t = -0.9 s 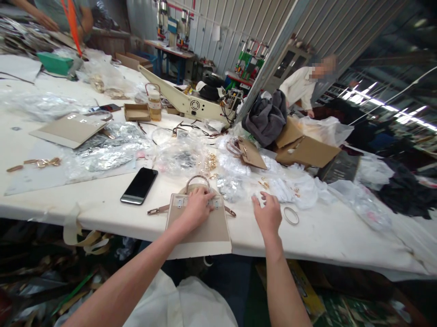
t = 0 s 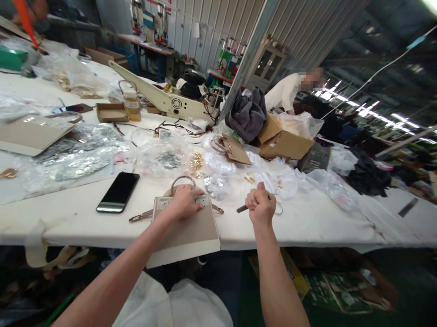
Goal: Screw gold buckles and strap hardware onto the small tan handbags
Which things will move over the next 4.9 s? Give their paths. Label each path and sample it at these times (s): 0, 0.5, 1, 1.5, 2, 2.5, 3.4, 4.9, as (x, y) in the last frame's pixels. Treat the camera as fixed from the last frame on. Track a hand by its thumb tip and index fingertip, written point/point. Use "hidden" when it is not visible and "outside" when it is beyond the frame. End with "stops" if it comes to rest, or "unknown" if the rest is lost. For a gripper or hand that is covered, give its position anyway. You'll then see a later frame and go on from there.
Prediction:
dark metal hand tool: (250, 205) (209, 195) (202, 195) (206, 192) (203, 189) (198, 194) (199, 195) (167, 192)
left hand: (201, 204)/(204, 194) (199, 202)/(204, 195) (200, 200)/(204, 195) (198, 200)/(205, 195) (198, 200)/(204, 195) (199, 199)/(204, 195) (199, 200)/(205, 195) (156, 204)/(160, 203)
right hand: (259, 184)/(259, 203) (213, 177)/(217, 196) (207, 182)/(212, 200) (216, 174)/(220, 194) (203, 163)/(211, 176) (206, 177)/(210, 196) (212, 176)/(216, 196) (180, 175)/(185, 198)

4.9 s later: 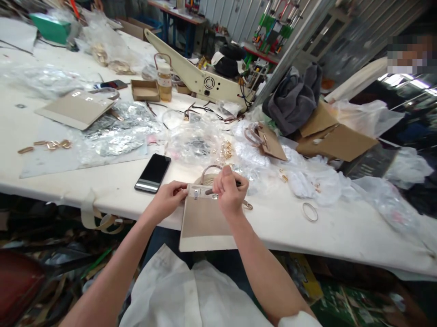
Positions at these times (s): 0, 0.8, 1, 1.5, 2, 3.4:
dark metal hand tool: (223, 188) (201, 188) (201, 189) (203, 190) (202, 186) (196, 190)
left hand: (190, 191)/(192, 190) (192, 194)/(188, 199) (191, 194)/(187, 199) (190, 196)/(186, 201) (192, 194)/(192, 197) (191, 194)/(190, 200)
right hand: (228, 168)/(226, 192) (200, 169)/(204, 191) unknown

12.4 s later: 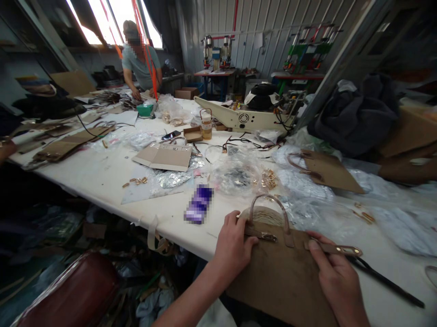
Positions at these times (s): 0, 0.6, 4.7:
small tan handbag panel: (280, 274) (275, 270) (262, 242)
left hand: (253, 240)/(251, 221) (254, 239)/(248, 230) (247, 227)/(239, 219)
right hand: (310, 241)/(306, 235) (304, 239)/(301, 233) (270, 254)/(270, 241)

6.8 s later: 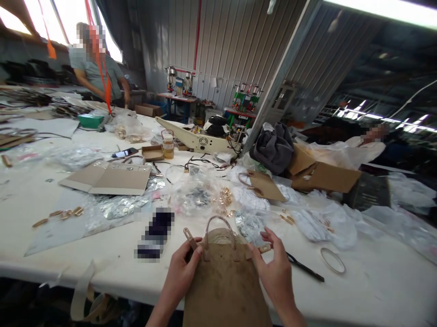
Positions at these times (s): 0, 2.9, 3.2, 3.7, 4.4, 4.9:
small tan handbag panel: (222, 282) hidden hidden hidden (230, 275) (230, 275)

